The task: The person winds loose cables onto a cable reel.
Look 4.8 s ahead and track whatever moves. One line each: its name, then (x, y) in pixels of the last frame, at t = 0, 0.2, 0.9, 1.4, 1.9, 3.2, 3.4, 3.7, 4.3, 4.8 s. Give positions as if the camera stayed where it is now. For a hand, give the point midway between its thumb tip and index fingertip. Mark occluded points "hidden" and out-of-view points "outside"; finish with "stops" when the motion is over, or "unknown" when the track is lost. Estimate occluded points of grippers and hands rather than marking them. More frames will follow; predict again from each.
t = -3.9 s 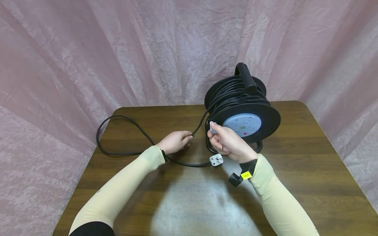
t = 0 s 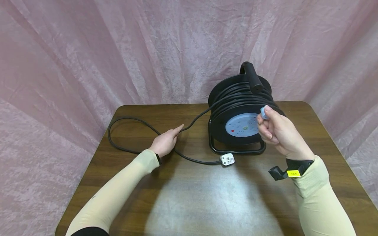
black cable with white plug: (150, 127) (151, 127) (152, 128) (153, 128) (152, 127) (158, 127) (159, 126) (162, 126) (165, 126) (167, 127)
left hand: (180, 131) (181, 133) (185, 131) (184, 126) (183, 120) (187, 127) (187, 129) (188, 129) (188, 133) (191, 132)
right hand: (261, 117) (263, 118) (270, 120) (273, 123) (274, 127) (271, 135) (269, 136) (266, 138) (259, 143) (255, 145)

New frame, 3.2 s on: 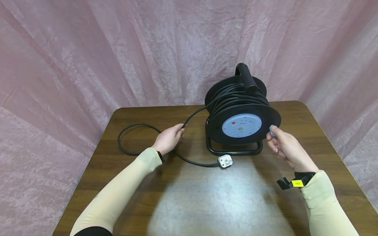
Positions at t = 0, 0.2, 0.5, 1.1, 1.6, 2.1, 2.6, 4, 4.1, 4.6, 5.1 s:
black cable with white plug: (155, 128) (156, 128) (158, 127) (162, 127) (164, 129) (165, 130) (170, 128) (177, 126) (177, 126) (179, 126) (181, 126)
left hand: (184, 128) (184, 130) (185, 130) (185, 134) (188, 133) (186, 135) (186, 137) (188, 138) (189, 138) (190, 140) (192, 142)
right hand: (267, 135) (265, 136) (262, 138) (256, 143) (251, 145) (247, 148) (237, 150) (228, 150) (228, 150) (225, 150) (221, 149)

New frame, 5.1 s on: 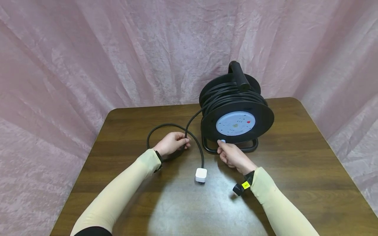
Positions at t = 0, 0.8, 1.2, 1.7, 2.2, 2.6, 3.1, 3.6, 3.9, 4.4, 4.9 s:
right hand: (216, 148) (209, 146) (207, 145) (204, 143) (202, 141) (201, 139) (200, 136) (200, 132) (202, 129) (206, 124) (214, 119)

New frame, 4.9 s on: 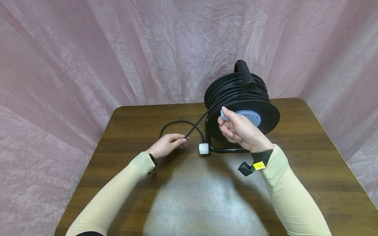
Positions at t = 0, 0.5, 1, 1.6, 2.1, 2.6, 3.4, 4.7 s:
black cable with white plug: (182, 121) (181, 122) (178, 122) (173, 134) (172, 138) (171, 138) (168, 141) (166, 139)
left hand: (185, 140) (183, 140) (182, 141) (182, 142) (183, 145) (181, 144) (180, 142) (177, 137)
right hand: (220, 117) (228, 114) (237, 112) (244, 112) (249, 112) (251, 112) (251, 112) (261, 115)

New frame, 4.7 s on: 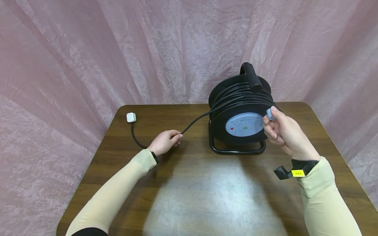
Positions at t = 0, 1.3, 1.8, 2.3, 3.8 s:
black cable with white plug: (170, 139) (174, 140) (173, 140) (173, 140) (181, 137)
right hand: (267, 117) (271, 125) (270, 131) (266, 137) (256, 146)

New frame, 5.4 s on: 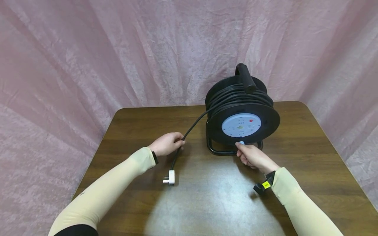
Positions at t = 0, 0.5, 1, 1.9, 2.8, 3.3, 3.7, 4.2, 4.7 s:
black cable with white plug: (184, 137) (185, 136) (185, 136) (187, 135) (191, 131) (193, 131) (195, 130) (197, 130) (199, 129)
left hand: (183, 143) (183, 143) (183, 145) (183, 146) (186, 142) (189, 141) (191, 140) (194, 139) (196, 139)
right hand: (235, 151) (231, 151) (226, 151) (219, 150) (214, 148) (212, 147) (210, 146) (208, 144) (208, 142)

